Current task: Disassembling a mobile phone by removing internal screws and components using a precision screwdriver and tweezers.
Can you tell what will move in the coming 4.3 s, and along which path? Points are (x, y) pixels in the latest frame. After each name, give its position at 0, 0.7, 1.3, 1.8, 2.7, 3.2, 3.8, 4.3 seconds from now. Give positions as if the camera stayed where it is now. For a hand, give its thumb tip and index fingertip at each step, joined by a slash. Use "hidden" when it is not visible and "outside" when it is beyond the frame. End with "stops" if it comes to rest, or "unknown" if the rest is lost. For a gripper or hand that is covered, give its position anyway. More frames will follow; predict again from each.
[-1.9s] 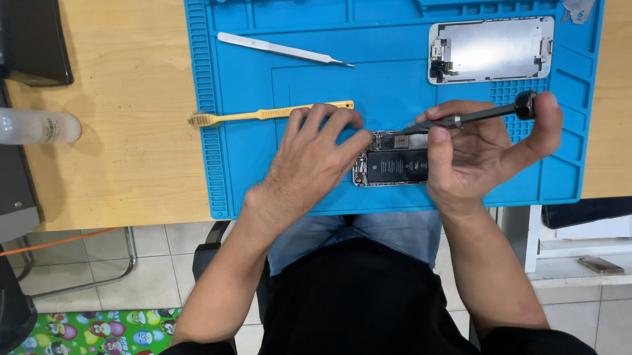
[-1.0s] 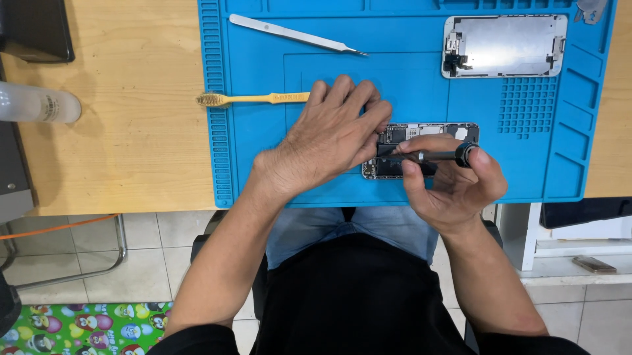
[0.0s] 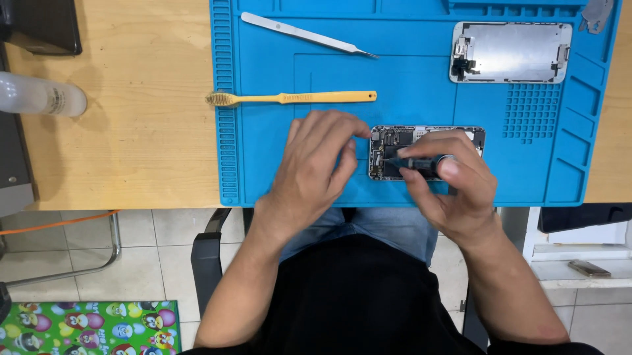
metal precision screwdriver with black cap: (423, 164) (418, 154) (421, 148) (424, 146) outside outside outside outside
left hand: (348, 141)/(367, 137) (347, 161)/(364, 152) (348, 161)/(365, 149) (351, 160)/(365, 149) (364, 162)/(378, 151) (489, 140)/(526, 117) (507, 148)/(538, 109) (368, 167)/(367, 159)
right hand: (405, 172)/(438, 165) (406, 163)/(437, 153) (402, 157)/(447, 139) (402, 157)/(452, 132) (619, 112)/outside (623, 101)/outside outside outside

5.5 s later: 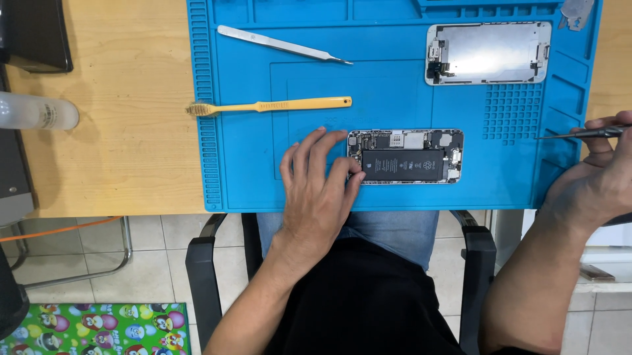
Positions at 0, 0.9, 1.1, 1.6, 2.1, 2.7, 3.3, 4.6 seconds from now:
metal precision screwdriver with black cap: (607, 132) outside (622, 80) (611, 101) stops
opened phone body with battery: (405, 157) (412, 159) (412, 158) (412, 161) (429, 179) (406, 167) (377, 152) (393, 152)
small blue-handled pin tool: hidden hidden hidden hidden hidden (476, 140) (411, 151) (581, 61)
left hand: (361, 170)/(354, 167) (362, 177)/(357, 172) (368, 184)/(356, 154) (378, 191)/(359, 128) (382, 189)/(398, 150) (375, 171)/(370, 167) (369, 151)/(370, 145) (372, 151)/(368, 145)
right hand: outside/(621, 118) (631, 85)/outside (616, 85)/outside (609, 2)/outside outside (458, 145)/(462, 125) (394, 145)/(382, 141) (580, 54)/(585, 44)

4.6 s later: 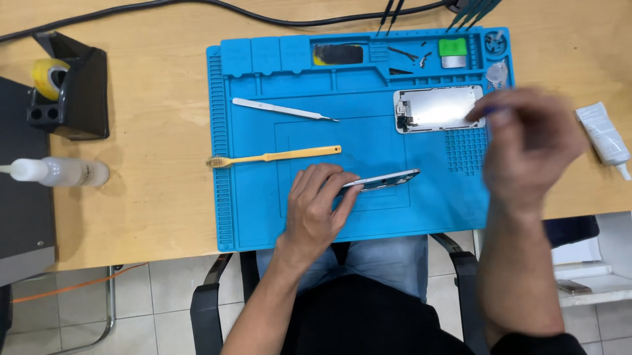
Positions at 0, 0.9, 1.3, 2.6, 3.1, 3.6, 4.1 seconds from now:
opened phone body with battery: (377, 181) (378, 181) (378, 179) (374, 181) (371, 176) (360, 173) (362, 174)
small blue-handled pin tool: (491, 109) (492, 19) (480, 26) stops
silver SIM card tray: hidden hidden hidden (464, 119) (483, 128) (501, 137) (501, 137)
left hand: (361, 183)/(357, 178) (362, 183)/(356, 175) (362, 182)/(356, 174) (357, 180)/(352, 171) (352, 175)/(349, 160) (345, 173)/(344, 161) (345, 174)/(344, 163)
right hand: (491, 105)/(493, 98) (489, 22)/(488, 16) (512, 15)/(516, 1) (483, 115)/(483, 112) (486, 130)/(488, 116) (379, 176)/(379, 150) (385, 168)/(378, 158)

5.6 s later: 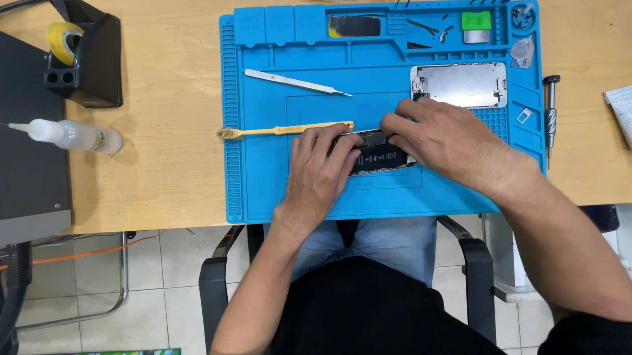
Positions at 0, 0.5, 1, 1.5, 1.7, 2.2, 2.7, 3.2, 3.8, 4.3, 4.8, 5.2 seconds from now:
opened phone body with battery: (371, 152) (372, 151) (370, 154) (359, 164) (359, 164) (358, 164) (360, 164) (369, 163) (377, 167) (372, 165) (367, 169) (351, 37)
phone logic board: (365, 139) (365, 139) (365, 139) (365, 139) (365, 139) (354, 154) (350, 153) (358, 148) (374, 151) (366, 140) (273, 159) (268, 158)
left hand: (356, 150)/(359, 141) (356, 149)/(358, 140) (352, 167)/(341, 134) (336, 189)/(315, 142) (336, 189)/(316, 141) (337, 187)/(319, 143) (338, 176)/(333, 151) (343, 151)/(344, 148) (367, 159)/(373, 146) (352, 151)/(354, 142) (259, 164)/(265, 158) (258, 164)/(263, 155)
right hand: (397, 135)/(389, 128) (397, 136)/(395, 133) (389, 159)/(386, 129) (362, 193)/(362, 145) (362, 193)/(364, 146) (361, 195)/(370, 147) (361, 194)/(366, 144) (399, 166)/(406, 139) (397, 166)/(395, 153) (399, 167)/(398, 146) (385, 195)/(381, 145) (369, 75)/(371, 8)

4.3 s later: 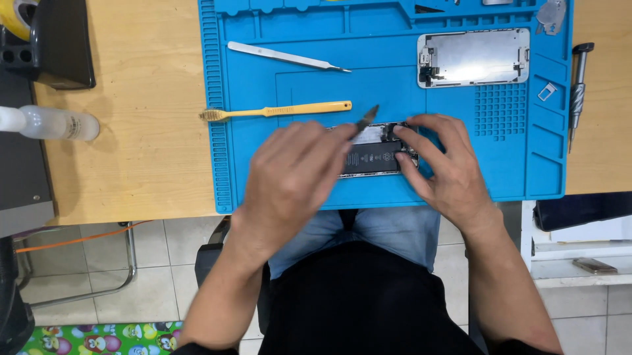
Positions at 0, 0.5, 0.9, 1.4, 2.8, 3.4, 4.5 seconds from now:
opened phone body with battery: (369, 151) (365, 155) (360, 3) outside hidden hidden hidden
phone logic board: (357, 127) (255, 146) (245, 146) (236, 151) outside outside outside
left hand: (343, 139)/(345, 128) (242, 152)/(250, 144) (241, 152)/(248, 141) (237, 152)/(246, 138) outside outside outside
right hand: (398, 153)/(398, 130) (383, 183)/(380, 128) (366, 47)/outside (301, 19)/outside outside/(417, 344) outside/(417, 339) outside

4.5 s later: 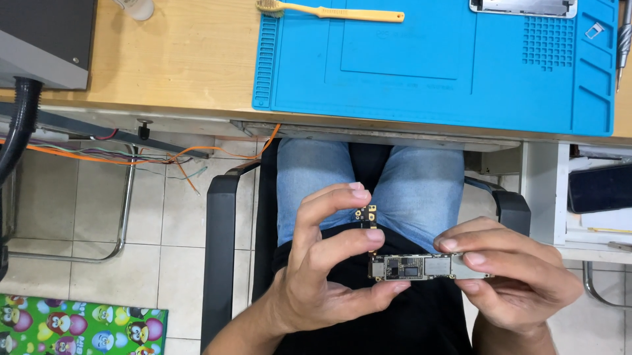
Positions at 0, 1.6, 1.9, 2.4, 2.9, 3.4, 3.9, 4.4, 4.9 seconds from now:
phone logic board: (420, 266) (384, 186) (403, 137) (464, 107) (506, 86) (484, 80) (459, 75) (432, 87) (431, 88)
white desk drawer with key: (144, 122) (144, 122) (144, 122) (158, 130) (148, 154) (108, 141) stops
bunch of tan rubber bands: hidden hidden hidden hidden (185, 130) hidden hidden hidden (166, 130)
left hand: (406, 283)/(371, 236) (373, 173)/(361, 191) (299, 137)/(309, 116) (198, 139)/(196, 140) (193, 168)/(189, 166) (178, 139)/(180, 123) (184, 119)/(155, 123) (179, 143)/(168, 115) (161, 131)/(160, 141)
right hand: (461, 278)/(467, 254) (407, 201)/(409, 192) (429, 146)/(427, 137) (515, 88)/(503, 89) (490, 119)/(497, 91) (486, 79)/(478, 79) (459, 81)/(454, 71) (447, 79)/(450, 76) (448, 77)/(453, 74)

